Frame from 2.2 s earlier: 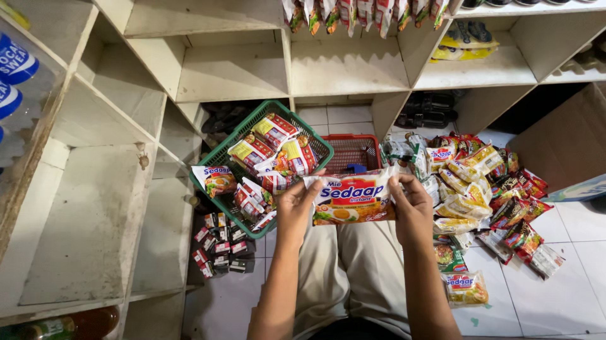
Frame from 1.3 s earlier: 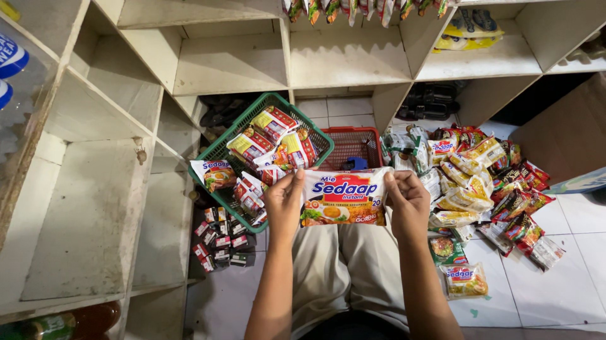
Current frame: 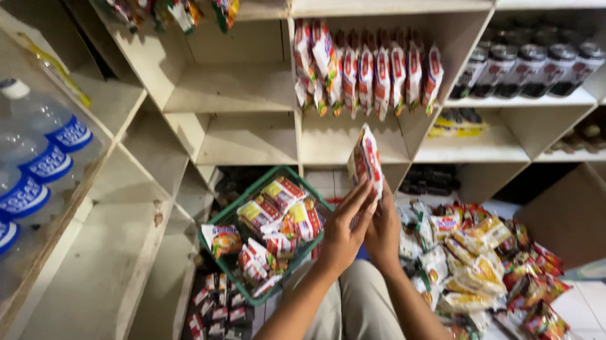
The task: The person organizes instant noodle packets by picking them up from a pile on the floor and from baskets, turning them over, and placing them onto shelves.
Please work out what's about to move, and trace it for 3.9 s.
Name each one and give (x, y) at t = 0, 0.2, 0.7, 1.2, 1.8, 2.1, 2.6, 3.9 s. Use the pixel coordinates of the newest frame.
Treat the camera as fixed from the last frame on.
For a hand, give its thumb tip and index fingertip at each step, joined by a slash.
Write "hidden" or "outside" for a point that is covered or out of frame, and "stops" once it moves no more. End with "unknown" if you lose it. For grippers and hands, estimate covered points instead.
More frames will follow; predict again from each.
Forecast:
Mie Sedaap white and orange noodle packet: (366, 162) (371, 92) (344, 43) (343, 57) hidden hidden hidden hidden
Mie Sedaap white and orange noodle packet: (303, 220) (303, 220) (303, 220) (303, 220) (303, 220) (299, 222) (293, 228) (338, 283)
left hand: (373, 206)/(368, 179) (365, 132)/(359, 103) (340, 95)/(337, 63) (336, 107)/(330, 83) (268, 228)/(258, 215) (272, 240)/(260, 228) (274, 239)/(258, 227) (305, 282)/(302, 267)
right hand: (362, 206)/(380, 177) (368, 136)/(384, 108) (344, 80)/(358, 49) (344, 92)/(356, 60) (291, 220)/(289, 196) (289, 229)/(288, 221) (319, 223)/(318, 225) (368, 275)/(360, 277)

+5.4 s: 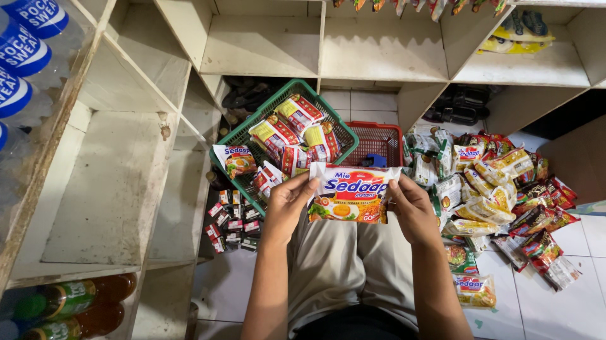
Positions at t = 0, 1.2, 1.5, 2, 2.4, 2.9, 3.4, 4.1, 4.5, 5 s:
Mie Sedaap white and orange noodle packet: (352, 194) (350, 196) (356, 192) (356, 183) (355, 180) (365, 183) (378, 180) (357, 196) (364, 182) (425, 38)
left hand: (315, 184)/(320, 174) (307, 175)/(313, 173) (312, 179)/(315, 168) (314, 188)/(316, 183) (311, 189)/(314, 185) (358, 191)/(357, 161) (322, 172)/(320, 150) (326, 174)/(328, 174) (330, 166)/(332, 170) (405, 69)/(399, 52)
right hand: (393, 183)/(380, 178) (398, 181)/(388, 178) (397, 179)/(388, 175) (401, 178)/(391, 171) (377, 188)/(383, 167) (378, 189)/(384, 173) (401, 185)/(406, 169) (400, 184)/(389, 182) (409, 160)/(400, 165) (380, 119)/(431, 59)

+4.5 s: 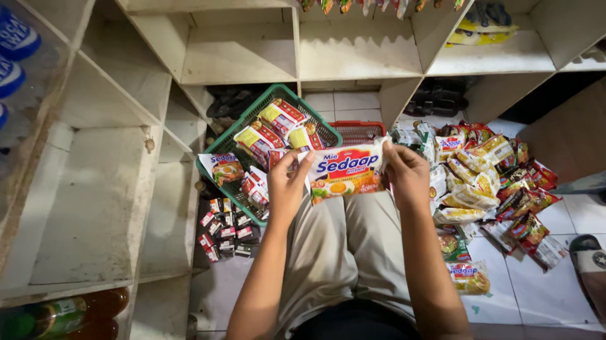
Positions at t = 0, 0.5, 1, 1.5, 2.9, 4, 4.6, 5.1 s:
Mie Sedaap white and orange noodle packet: (347, 171) (388, 24) outside outside hidden hidden hidden hidden
Mie Sedaap white and orange noodle packet: (282, 117) (282, 117) (282, 117) (282, 117) (296, 128) (344, 178) (339, 173) (339, 174)
left hand: (312, 158)/(314, 162) (372, 57)/(365, 40) outside outside (273, 129)/(255, 115) (319, 186)/(319, 179) (307, 181)/(310, 177) (309, 179)/(311, 182)
right hand: (389, 146)/(382, 152) (355, 108)/(397, 45) outside outside (318, 119)/(314, 123) (371, 173)/(373, 167) (379, 170)/(380, 165) (376, 172)/(374, 165)

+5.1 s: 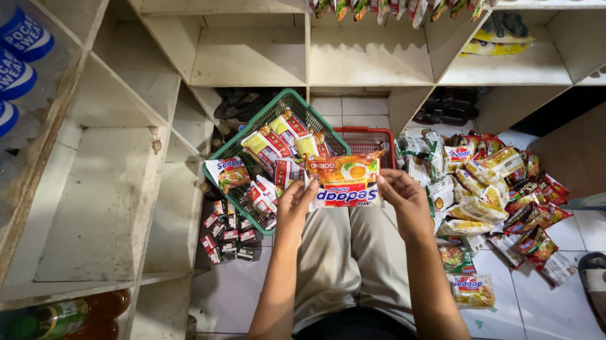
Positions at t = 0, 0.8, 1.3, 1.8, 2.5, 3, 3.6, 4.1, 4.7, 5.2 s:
Mie Sedaap white and orange noodle packet: (343, 180) (341, 195) (344, 196) (336, 194) (364, 179) (343, 191) (340, 189) (365, 143) outside outside
left hand: (313, 185)/(315, 187) (306, 180)/(308, 170) (307, 183)/(311, 171) (291, 176)/(300, 173) (313, 185)/(302, 165) (300, 184)/(304, 177) (302, 177)/(301, 179) (338, 164)/(339, 165) (464, 10)/outside outside
right hand: (380, 180)/(378, 173) (379, 183)/(376, 172) (386, 178)/(375, 181) (381, 183)/(374, 186) (379, 182)/(377, 173) (385, 177)/(376, 178) (380, 177)/(377, 173) (341, 198)/(371, 157) (443, 2)/outside outside

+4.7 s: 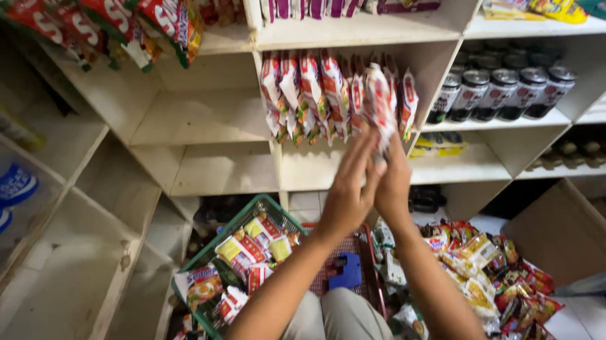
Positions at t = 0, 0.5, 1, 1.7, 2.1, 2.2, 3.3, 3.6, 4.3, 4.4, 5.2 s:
Mie Sedaap white and orange noodle packet: (380, 107) (352, 78) (356, 84) stops
Mie Sedaap white and orange noodle packet: (259, 277) (259, 277) (259, 277) (259, 277) (264, 278) (268, 276) (323, 307) (330, 314) (334, 315) (338, 300) (316, 326)
left hand: (382, 169)/(377, 138) (348, 121)/(336, 99) (318, 193)/(306, 168) (248, 293)/(236, 276) (243, 290)/(234, 273) (236, 289)/(226, 273) (294, 326)/(292, 303) (291, 325)/(293, 307) (282, 315)/(285, 307) (279, 319)/(283, 303) outside/(292, 318)
right hand: (371, 153)/(384, 128) (349, 99)/(360, 79) (343, 162)/(351, 138) (263, 288)/(262, 267) (265, 273)/(271, 266) (272, 270)/(275, 268) (359, 313)/(348, 310) (354, 324)/(346, 314) (366, 312)/(355, 315) (367, 319)/(359, 307) (368, 295)/(365, 271)

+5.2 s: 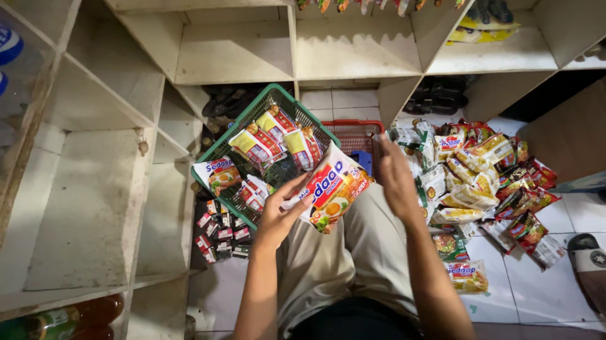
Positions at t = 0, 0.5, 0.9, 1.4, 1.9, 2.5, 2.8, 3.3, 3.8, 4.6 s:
Mie Sedaap white and orange noodle packet: (329, 188) (330, 183) (335, 183) (336, 188) (341, 190) (335, 153) (380, 100) outside outside hidden
left hand: (311, 199)/(308, 176) (296, 180)/(299, 171) (292, 177)/(301, 170) (296, 177)/(303, 170) (299, 179)/(307, 173) (295, 163)/(304, 158) (365, 137)/(364, 120) outside outside (272, 151)/(262, 134)
right hand: (385, 156)/(383, 137) (371, 178)/(355, 176) (373, 178)/(362, 177) (375, 180)/(370, 193) (381, 177)/(375, 184) (371, 177)/(382, 157) (359, 164)/(391, 121) outside outside (311, 127)/(309, 113)

